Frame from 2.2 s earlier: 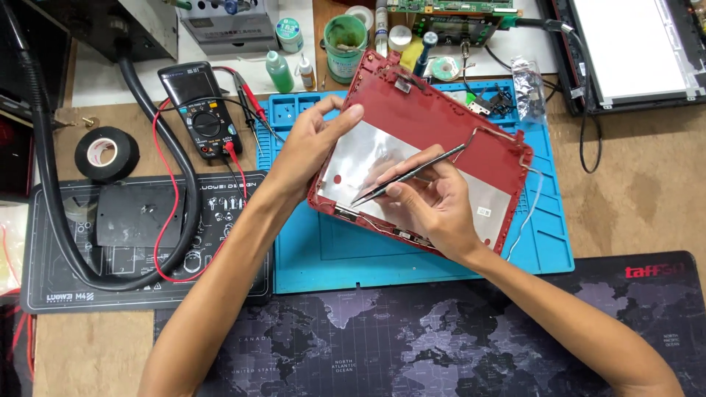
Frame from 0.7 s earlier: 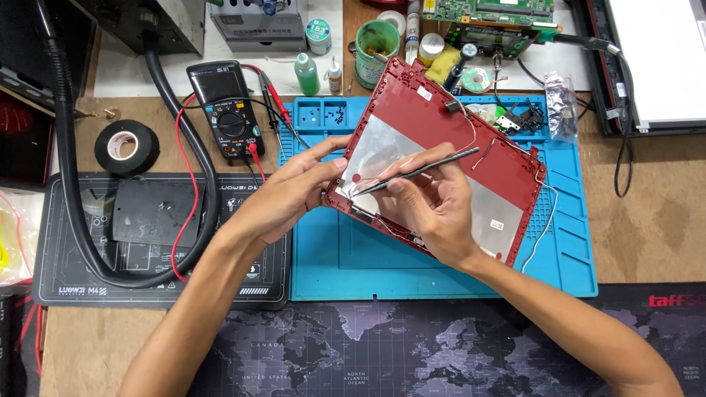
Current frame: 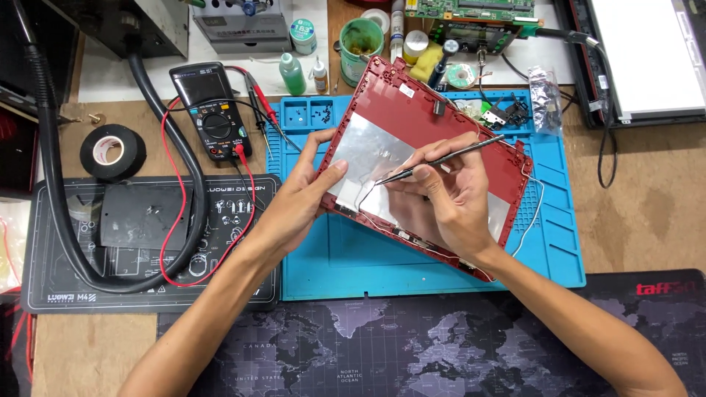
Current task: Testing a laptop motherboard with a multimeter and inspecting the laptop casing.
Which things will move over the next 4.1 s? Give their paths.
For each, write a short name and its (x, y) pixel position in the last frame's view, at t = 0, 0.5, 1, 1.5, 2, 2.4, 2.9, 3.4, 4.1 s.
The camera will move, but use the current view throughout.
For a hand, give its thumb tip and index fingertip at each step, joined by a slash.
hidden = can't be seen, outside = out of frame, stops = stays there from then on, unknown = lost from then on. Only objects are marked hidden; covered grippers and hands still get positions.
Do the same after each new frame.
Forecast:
red laptop lid casing: (421, 168) (424, 132) (416, 203) (408, 196) (404, 165) (390, 130) (356, 121) (329, 116) (343, 212)
metal tweezers: (439, 161) (491, 160) (505, 163) (516, 151) (523, 175) (437, 172) (401, 171) (418, 157) (484, 177)
left hand: (340, 166)/(342, 136) (333, 98)/(338, 80) (371, 90)/(377, 96) (355, 80)/(363, 91) (328, 82)/(319, 113) (273, 117)/(286, 128) (231, 128)/(245, 122) (200, 119)/(220, 122) (282, 120)/(277, 128)
right hand: (427, 163)/(434, 157) (473, 158)/(484, 152) (476, 170)/(494, 163) (498, 164)/(509, 152) (479, 174)/(505, 172) (419, 178)/(429, 168) (379, 179)/(393, 173) (400, 165)/(405, 155) (464, 190)/(460, 147)

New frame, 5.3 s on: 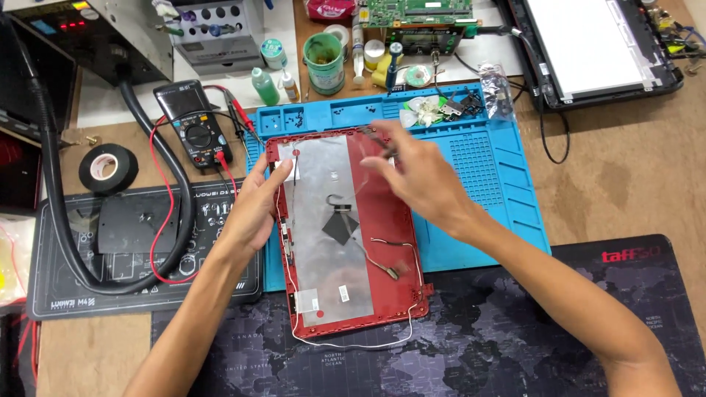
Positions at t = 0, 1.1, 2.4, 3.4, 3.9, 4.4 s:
red laptop lid casing: (347, 229) (332, 223) (489, 45) (617, 31) (599, 30) (598, 25)
metal tweezers: hidden hidden outside outside (686, 20) (691, 13)
left hand: (290, 163)/(264, 156) (266, 149)/(273, 136) (445, 78)/(432, 42) (616, 14)/(572, 18) (610, 15)/outside (604, 13)/outside
right hand: (365, 163)/(372, 128) (376, 227)/(362, 226) (580, 20)/(572, 20) (675, 32)/(681, 35) (646, 34)/(662, 38) (649, 30)/(656, 24)

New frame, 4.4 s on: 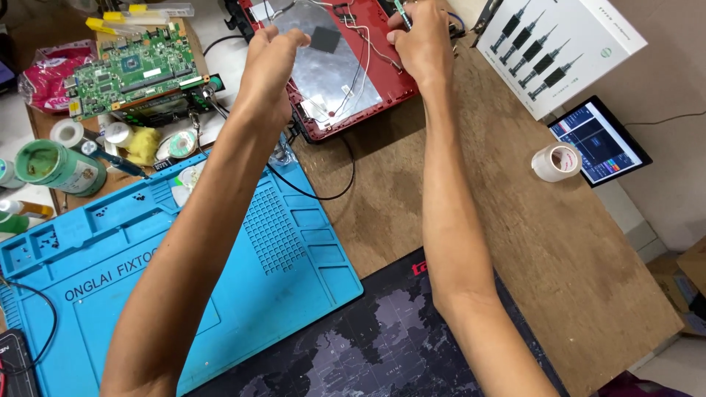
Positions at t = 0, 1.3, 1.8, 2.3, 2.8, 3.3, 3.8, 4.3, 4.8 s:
metal tweezers: (403, 14) hidden (233, 170) (241, 180) (249, 190) (257, 200) stops
left hand: (308, 42)/(275, 29) (220, 107)/(250, 86) (185, 352)/(204, 356) (120, 356)/(88, 396) (197, 281)/(198, 298) (304, 237)/(310, 251) (369, 160)/(378, 160) (385, 125)/(381, 116) (395, 108)/(395, 119)
right hand: (391, 33)/(392, 26) (365, 18)/(380, 53) (263, 187)/(255, 170) (193, 236)/(187, 218) (216, 239)/(221, 224) (304, 220)/(321, 224) (336, 131)/(341, 135) (372, 93)/(376, 99) (381, 91)/(384, 96)

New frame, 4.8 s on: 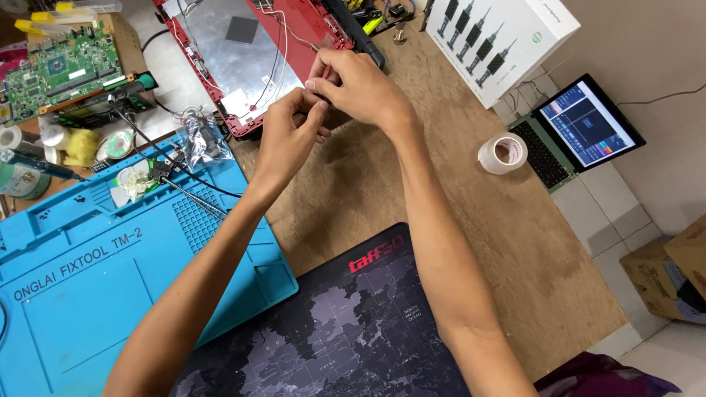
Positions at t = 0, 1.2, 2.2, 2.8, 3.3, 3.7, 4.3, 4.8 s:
red laptop lid casing: (252, 37) (252, 37) (256, 31) (254, 23) (260, 23) (269, 23) stops
left hand: (324, 101)/(325, 112) (276, 133)/(287, 116) (234, 93)/(218, 58) (231, 80)/(205, 47) (242, 106)/(201, 49) (247, 97)/(211, 47) (174, 227)/(194, 236) outside
right hand: (309, 83)/(313, 88) (314, 101)/(314, 79) (348, 51)/(368, 56) (347, 33)/(360, 47) (344, 40)/(351, 45) (352, 39)/(366, 42) (147, 107)/(149, 106) outside

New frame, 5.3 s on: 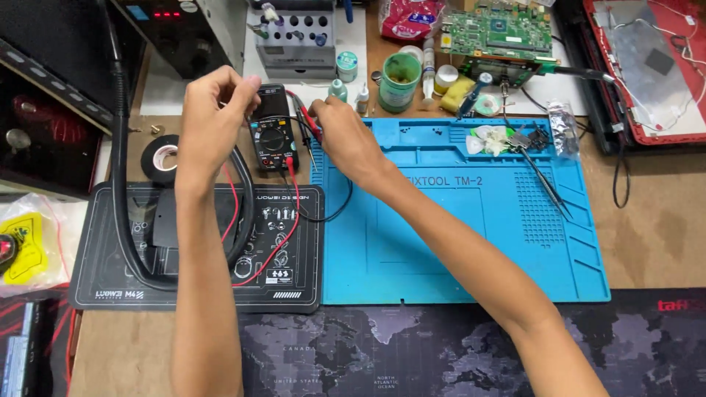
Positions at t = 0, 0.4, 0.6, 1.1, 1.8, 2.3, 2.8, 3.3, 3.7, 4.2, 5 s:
green laptop motherboard: (496, 33) (496, 33) (496, 33) (496, 33) (496, 33) (490, 34) (496, 0) (410, 200) (404, 210) stops
red multimeter probe: (309, 121) (298, 112) (294, 103) (300, 104) (306, 119) (306, 119) (306, 119) (306, 119) (306, 119) (297, 99) (256, 113)
black multimeter probe: (302, 129) (298, 121) (296, 118) (291, 107) (314, 115) hidden hidden hidden hidden (295, 117) hidden
left hand: (256, 76)/(254, 106) (249, 97)/(247, 86) (254, 102)/(252, 88) (241, 89)/(243, 79) (427, 53)/(436, 52) (444, 47)/(445, 14) (435, 10)/outside (359, 204)/(359, 185) (319, 154)/(312, 172) (228, 90)/(236, 103) (138, 62)/(152, 56)
right hand: (346, 132)/(323, 125) (304, 129)/(310, 113) (300, 122)/(308, 118) (303, 116)/(315, 121) (535, 9)/(531, 6) (529, 25)/(545, 12) outside (454, 186)/(458, 172) (379, 144)/(378, 139) (324, 120)/(308, 98) (281, 105)/(267, 92)

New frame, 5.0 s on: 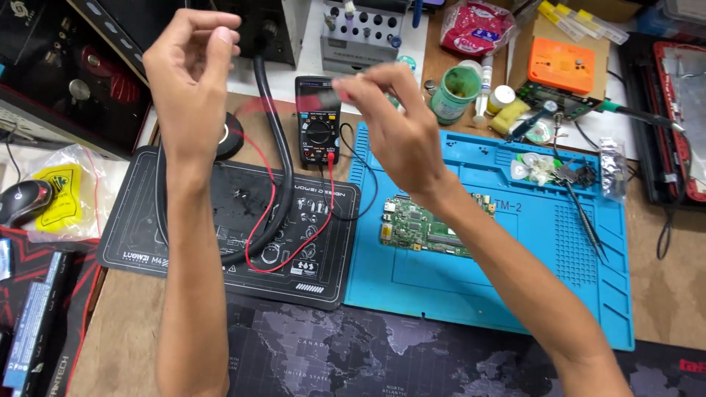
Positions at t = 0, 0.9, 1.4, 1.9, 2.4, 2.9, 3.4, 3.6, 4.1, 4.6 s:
red multimeter probe: (325, 99) (523, 222) (499, 233) (502, 230) (512, 211) (494, 224) (470, 214) (416, 184) (332, 102) (338, 101)
black multimeter probe: hidden (431, 189) (343, 175) (244, 159) (429, 179) (433, 181) (380, 174) (268, 114) (272, 104) (283, 99)
left hand: (226, 29)/(239, 25) (428, 182)/(445, 172) unknown
right hand: (350, 95)/(341, 80) (515, 230)/(504, 221) (492, 231)/(490, 215) (488, 218)/(486, 206) (495, 203)/(499, 186) (478, 211)/(474, 197) (454, 207)/(451, 191) (388, 190)/(383, 179) (326, 131)/(320, 135) (315, 127)/(325, 137)

